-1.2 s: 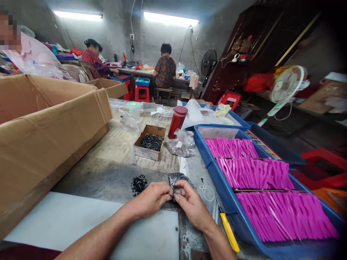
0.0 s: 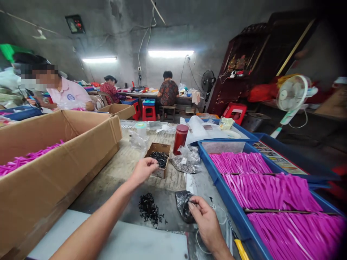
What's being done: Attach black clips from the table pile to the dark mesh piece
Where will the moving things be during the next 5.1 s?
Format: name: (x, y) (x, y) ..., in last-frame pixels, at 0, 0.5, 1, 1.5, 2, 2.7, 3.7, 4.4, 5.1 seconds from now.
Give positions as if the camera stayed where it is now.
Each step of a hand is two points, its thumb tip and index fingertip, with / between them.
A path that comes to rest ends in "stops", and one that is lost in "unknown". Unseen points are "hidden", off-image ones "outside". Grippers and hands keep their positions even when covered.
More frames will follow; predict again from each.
small black clip: hidden hidden hidden (162, 193) (170, 198) hidden (181, 211) stops
left hand: (157, 166)/(157, 168) (153, 196)/(157, 200) (155, 205)/(157, 209) (159, 196)/(162, 197) (167, 201)/(173, 201) (168, 208)/(171, 210) (177, 212)/(180, 217) stops
right hand: (189, 203)/(187, 205) (188, 204)/(187, 205) (188, 204)/(187, 207) (190, 203)/(189, 205) (190, 206)/(185, 211) (189, 208)/(188, 212) (187, 211)/(186, 216) (186, 208)/(184, 208) (185, 212)/(182, 207)

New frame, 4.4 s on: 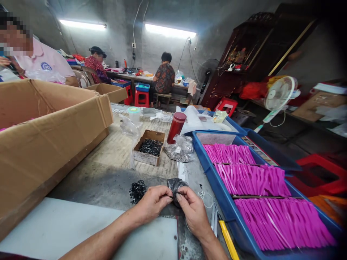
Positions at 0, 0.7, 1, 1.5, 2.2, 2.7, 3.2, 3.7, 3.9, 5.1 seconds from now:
small black clip: (173, 197) (173, 197) (173, 198) (172, 200) (168, 192) (149, 141) hidden hidden hidden hidden
left hand: (169, 199)/(171, 203) (170, 198)/(172, 203) (170, 198)/(171, 203) (169, 200)/(172, 205) (165, 193)/(167, 198) (148, 143)/(150, 143) (154, 190)/(157, 191) (154, 189)/(156, 192) (154, 190)/(156, 193) (167, 193)/(166, 196)
right hand: (179, 195)/(176, 195) (177, 199)/(174, 194) (177, 199)/(175, 195) (175, 201)/(173, 197) (180, 194)/(179, 187) (182, 191)/(180, 186) (183, 191)/(180, 187) (183, 192)/(179, 192) (183, 193)/(177, 196) (182, 193)/(178, 192)

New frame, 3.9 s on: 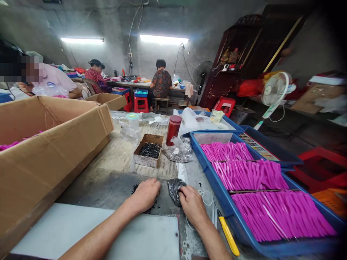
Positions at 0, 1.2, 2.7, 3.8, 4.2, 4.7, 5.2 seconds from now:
small black clip: hidden (167, 190) (171, 193) (172, 195) (172, 195) (152, 154) hidden
left hand: (155, 191)/(158, 194) (166, 192)/(166, 195) (172, 192)/(169, 193) (172, 196)/(170, 198) (173, 196)/(170, 198) (152, 155)/(152, 157) (148, 172)/(151, 175)
right hand: (182, 192)/(178, 196) (182, 192)/(178, 192) (175, 197)/(174, 194) (173, 198)/(174, 194) (173, 198)/(175, 194) (179, 192)/(179, 188) (181, 190)/(181, 186)

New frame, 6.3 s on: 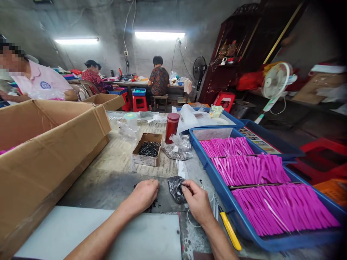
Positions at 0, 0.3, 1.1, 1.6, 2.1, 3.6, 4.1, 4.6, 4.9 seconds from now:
small black clip: hidden hidden hidden hidden (145, 183) (172, 197) (172, 199) stops
left hand: (157, 189)/(156, 194) (155, 186)/(157, 189) (135, 205)/(140, 189) (145, 190)/(149, 191) (143, 185)/(143, 188) (166, 199)/(169, 202) (163, 201)/(168, 204) stops
right hand: (184, 187)/(181, 187) (182, 193)/(178, 195) (180, 195)/(178, 196) (181, 194)/(178, 197) (183, 192)/(180, 196) (177, 201)/(173, 198) (178, 203)/(174, 200) stops

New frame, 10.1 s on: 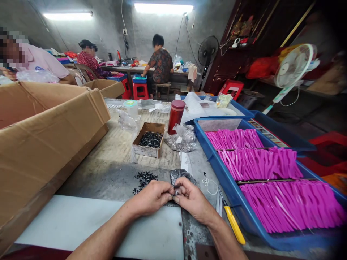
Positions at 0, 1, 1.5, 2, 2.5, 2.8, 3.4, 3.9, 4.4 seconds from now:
dark mesh piece: (180, 176) (178, 184) (179, 185) (178, 185) (176, 181) (176, 181) (177, 182) stops
small black clip: (163, 170) (148, 135) hidden hidden hidden hidden hidden hidden hidden
left hand: (169, 195)/(173, 200) (146, 139)/(148, 138) (147, 182)/(151, 183) (150, 185)/(154, 185) (149, 184)/(151, 188) (151, 183)/(154, 188) (154, 185)/(160, 182) (165, 190)/(166, 185) (172, 192)/(170, 191)
right hand: (176, 198)/(175, 191) (183, 182)/(183, 184) (185, 183)/(184, 183) (187, 180)/(185, 182) (182, 187)/(179, 189) (183, 187)/(179, 189) (186, 187)/(182, 189) (188, 187)/(180, 184) (183, 194)/(178, 188)

